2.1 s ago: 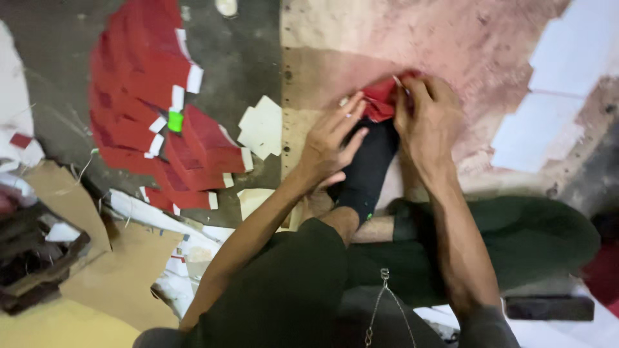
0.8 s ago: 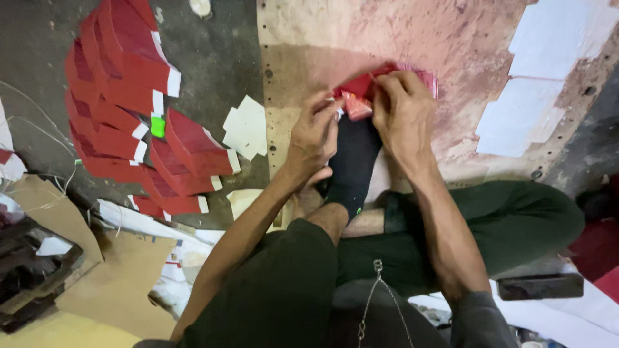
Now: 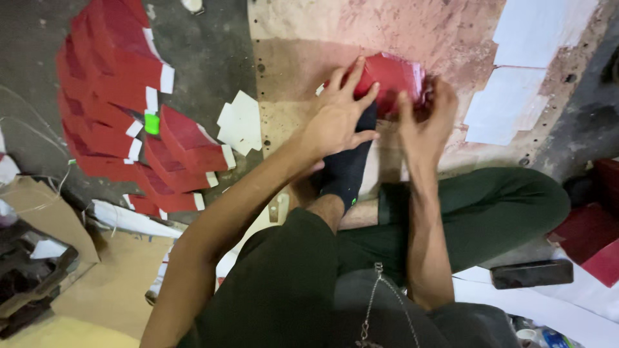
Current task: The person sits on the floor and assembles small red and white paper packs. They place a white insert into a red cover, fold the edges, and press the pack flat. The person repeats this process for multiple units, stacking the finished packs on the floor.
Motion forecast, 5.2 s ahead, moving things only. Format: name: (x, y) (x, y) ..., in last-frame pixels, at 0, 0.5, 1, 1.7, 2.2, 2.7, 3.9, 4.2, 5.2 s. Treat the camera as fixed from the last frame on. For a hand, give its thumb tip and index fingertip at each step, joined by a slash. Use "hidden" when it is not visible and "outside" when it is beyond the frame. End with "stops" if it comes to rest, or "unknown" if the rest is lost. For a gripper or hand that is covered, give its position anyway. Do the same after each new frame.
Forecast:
stack of red paper covers with white tabs: (389, 83) (382, 78) (379, 99) (414, 74) (387, 79) (379, 84) (407, 122) (402, 63) (391, 83)
left hand: (369, 128)/(367, 78) (377, 98)/(385, 66) (372, 102)/(379, 95) (375, 111)/(406, 63) (384, 104)/(371, 32) (379, 78)/(384, 58) (399, 129)/(397, 102) (380, 70)/(381, 48) (391, 103)/(393, 61)
right hand: (411, 91)/(433, 77) (386, 90)/(416, 59) (413, 86)/(415, 66) (351, 145)/(399, 94) (453, 103)/(433, 53) (380, 104)/(431, 63) (501, 96)/(418, 96) (384, 145)/(411, 93) (389, 143)/(442, 74)

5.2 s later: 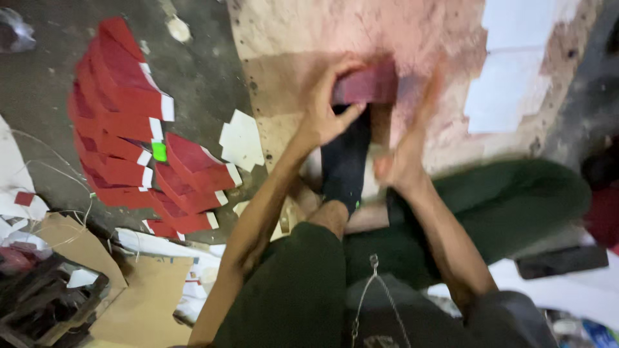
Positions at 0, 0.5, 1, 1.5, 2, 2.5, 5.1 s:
stack of red paper covers with white tabs: (368, 84) (374, 90) (398, 110) (378, 94) (349, 103) (289, 83) (192, 145)
left hand: (372, 104)/(366, 63) (363, 106)/(360, 63) (385, 125)/(380, 99) (364, 105)/(374, 90) (344, 108)/(353, 101) (280, 119)/(287, 105) outside
right hand: (367, 150)/(411, 74) (388, 108)/(417, 51) (453, 74)/(426, 88) (382, 90)/(399, 58) (392, 76)/(397, 50) (299, 114)/(301, 94) unknown

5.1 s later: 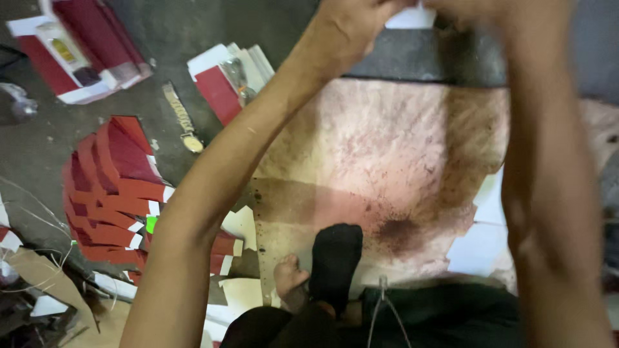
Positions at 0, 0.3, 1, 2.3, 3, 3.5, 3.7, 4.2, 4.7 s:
stack of red paper covers with white tabs: hidden (440, 62) (384, 231) (386, 218) (374, 204) (368, 203) (365, 191) (374, 205) (377, 195)
left hand: (385, 27)/(408, 12) (385, 67)/(375, 18) (362, 221)/(370, 202) (375, 227)/(380, 209) (372, 222)/(384, 188) (369, 216)/(355, 177) (364, 198)/(364, 183) (355, 188)/(359, 174) (375, 204)/(368, 187)

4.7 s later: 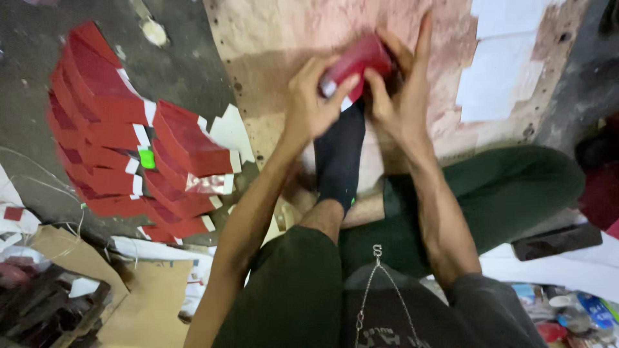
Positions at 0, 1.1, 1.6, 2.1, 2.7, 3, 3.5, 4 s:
stack of red paper covers with white tabs: (356, 68) outside outside hidden hidden hidden hidden hidden
stack of white and red cards: outside outside outside outside outside (251, 22) (362, 80) (363, 86)
left hand: (357, 80)/(344, 62) (394, 146)/(400, 131) (416, 151)/(422, 141) (376, 132)/(373, 115) outside outside (345, 68)/(356, 52) (346, 96)/(346, 69)
right hand: (370, 81)/(408, 33) outside outside (588, 211)/(581, 205) unknown

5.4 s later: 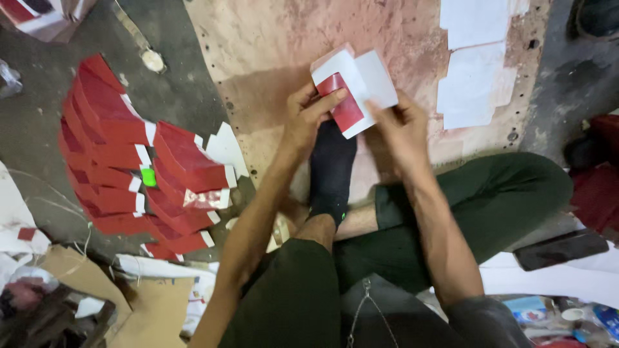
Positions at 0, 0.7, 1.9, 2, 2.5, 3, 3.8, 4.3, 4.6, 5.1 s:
stack of white and red cards: (353, 91) (348, 90) (411, 108) (423, 107) (473, 76) (471, 80) (460, 80) (450, 82) (445, 87) (446, 79)
left hand: (350, 93)/(350, 77) (345, 113)/(344, 99) (379, 119)/(372, 108) (388, 128)/(382, 116) (422, 108)/(419, 93) (415, 108)/(413, 94) (421, 109)/(415, 87) (403, 129)/(408, 92) (399, 139)/(425, 113) (396, 132)/(421, 108)
right hand: (368, 99)/(369, 87) (374, 105)/(375, 105) (410, 116)/(424, 112) (414, 120)/(422, 114) (438, 105)/(494, 90) (446, 101)/(459, 96) (440, 101)/(454, 98) (439, 102)/(483, 82) (443, 104)/(479, 75) (437, 99)/(486, 62)

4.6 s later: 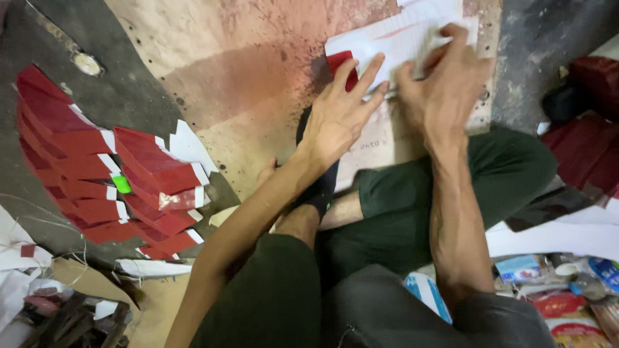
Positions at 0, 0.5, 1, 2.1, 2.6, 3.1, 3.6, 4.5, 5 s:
stack of white and red cards: (392, 53) (390, 48) (390, 43) (407, 46) (391, 45) (376, 40) (387, 47) (360, 52) (388, 56)
round black container: hidden hidden hidden hidden hidden outside (392, 49) (429, 25) outside
left hand: (362, 114)/(384, 82) (357, 108)/(379, 77) (370, 93)/(389, 59) (371, 88)/(382, 56) (371, 89)/(372, 61) (381, 87)/(379, 41) (365, 84)/(341, 7) (373, 100)/(395, 68) (353, 98)/(381, 71)
right hand: (406, 67)/(442, 27) (398, 63)/(445, 11) (415, 65)/(464, 24) outside unknown

